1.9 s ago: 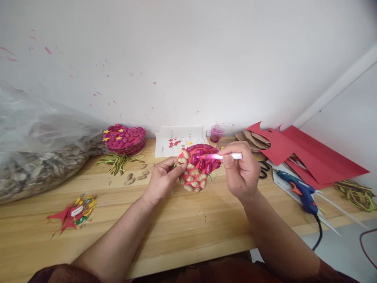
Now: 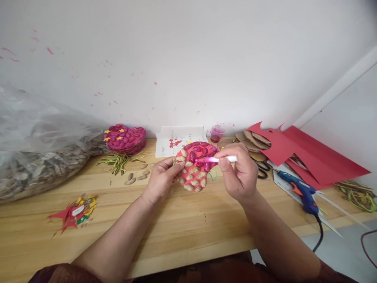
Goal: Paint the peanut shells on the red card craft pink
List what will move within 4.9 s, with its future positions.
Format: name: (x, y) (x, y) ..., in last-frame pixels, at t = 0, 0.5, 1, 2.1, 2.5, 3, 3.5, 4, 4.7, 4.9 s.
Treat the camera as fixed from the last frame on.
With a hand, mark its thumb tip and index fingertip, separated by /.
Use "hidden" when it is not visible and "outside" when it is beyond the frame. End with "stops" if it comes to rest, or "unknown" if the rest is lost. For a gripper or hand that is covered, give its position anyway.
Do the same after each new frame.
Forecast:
red card craft with peanut shells: (197, 166) (197, 167) (198, 168) (195, 165) (189, 161) (190, 162) (191, 162) (192, 162) (195, 165) (194, 165)
white paintbrush with pink tip: (216, 160) (217, 156) (216, 156) (223, 151) (236, 122) (219, 127) (220, 126) (230, 122) (208, 151) (207, 153)
right hand: (221, 159)/(216, 159) (222, 157)/(216, 155) (221, 157)/(216, 156) (228, 150)/(223, 149) (242, 117)/(238, 120) (218, 125)/(218, 129) (220, 123)/(220, 127) (231, 118)/(231, 121) (214, 149)/(209, 148) (213, 152)/(209, 150)

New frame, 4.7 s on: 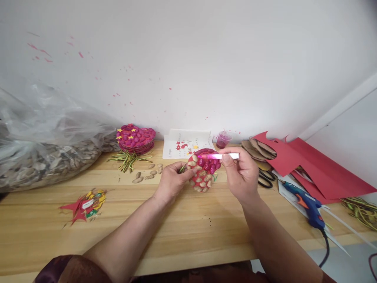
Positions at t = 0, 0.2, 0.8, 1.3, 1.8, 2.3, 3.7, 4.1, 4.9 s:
white paintbrush with pink tip: (219, 156) (217, 158) (219, 159) (219, 161) (219, 161) (217, 164) (215, 165) (217, 164) (218, 162)
right hand: (225, 155)/(220, 153) (224, 158)/(220, 156) (224, 161)/(220, 157) (223, 163)/(219, 160) (222, 163)/(220, 161) (219, 166)/(216, 165) (218, 166)/(215, 166) (220, 164)/(217, 164) (222, 162)/(218, 162)

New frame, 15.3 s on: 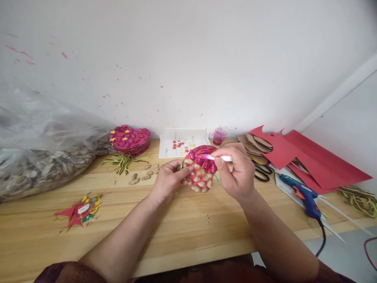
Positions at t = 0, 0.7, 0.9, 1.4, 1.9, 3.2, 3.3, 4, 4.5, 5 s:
red card craft with peanut shells: (200, 167) (201, 167) (201, 171) (199, 170) (199, 171) (195, 173) (195, 173) (197, 191) (201, 195) (201, 197)
white paintbrush with pink tip: (214, 158) (214, 157) (212, 161) (210, 160) (210, 159) (226, 142) (226, 143) (212, 150) (214, 150) (209, 155)
left hand: (199, 167)/(192, 168) (201, 173)/(195, 167) (200, 171)/(194, 166) (197, 168)/(191, 164) (197, 169)/(192, 165) (190, 172)/(182, 157) (190, 171)/(181, 157) (194, 171)/(187, 154) (197, 174)/(192, 161) (198, 174)/(192, 161)
right hand: (218, 158)/(213, 158) (217, 157)/(213, 156) (215, 160)/(210, 160) (213, 159)/(210, 160) (213, 159)/(209, 159) (239, 134)/(234, 141) (238, 134)/(233, 141) (216, 142)/(216, 149) (217, 141)/(218, 149) (212, 145)/(211, 153)

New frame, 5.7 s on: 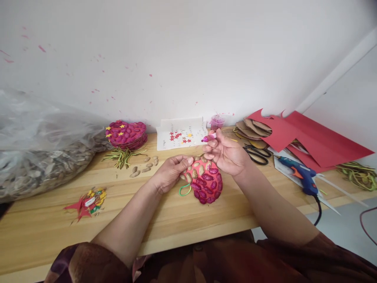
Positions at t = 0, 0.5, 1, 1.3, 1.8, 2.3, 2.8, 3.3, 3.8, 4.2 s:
red card craft with peanut shells: (204, 180) (207, 176) (205, 169) (204, 164) (198, 154) (199, 159) (201, 162) (201, 159) (197, 155) (194, 153)
white paintbrush with pink tip: (211, 138) (217, 131) (222, 126) (225, 123) (225, 125) (238, 112) (219, 117) (221, 114) (230, 111) (223, 133)
left hand: (197, 159)/(192, 166) (199, 165)/(201, 165) (199, 176)/(196, 173) (198, 168)/(191, 167) (192, 157)/(186, 157) (195, 159)/(189, 161) (197, 160)/(191, 163) (195, 159)/(189, 161) (194, 156)/(187, 158) (193, 155)/(186, 158)
right hand: (212, 125)/(214, 137) (218, 124)/(221, 132) (228, 118)/(227, 129) (231, 117)/(231, 126) (232, 119)/(230, 127) (249, 100)/(242, 109) (219, 115)/(219, 119) (218, 113)/(219, 116) (235, 102)/(229, 109) (230, 131)/(224, 130)

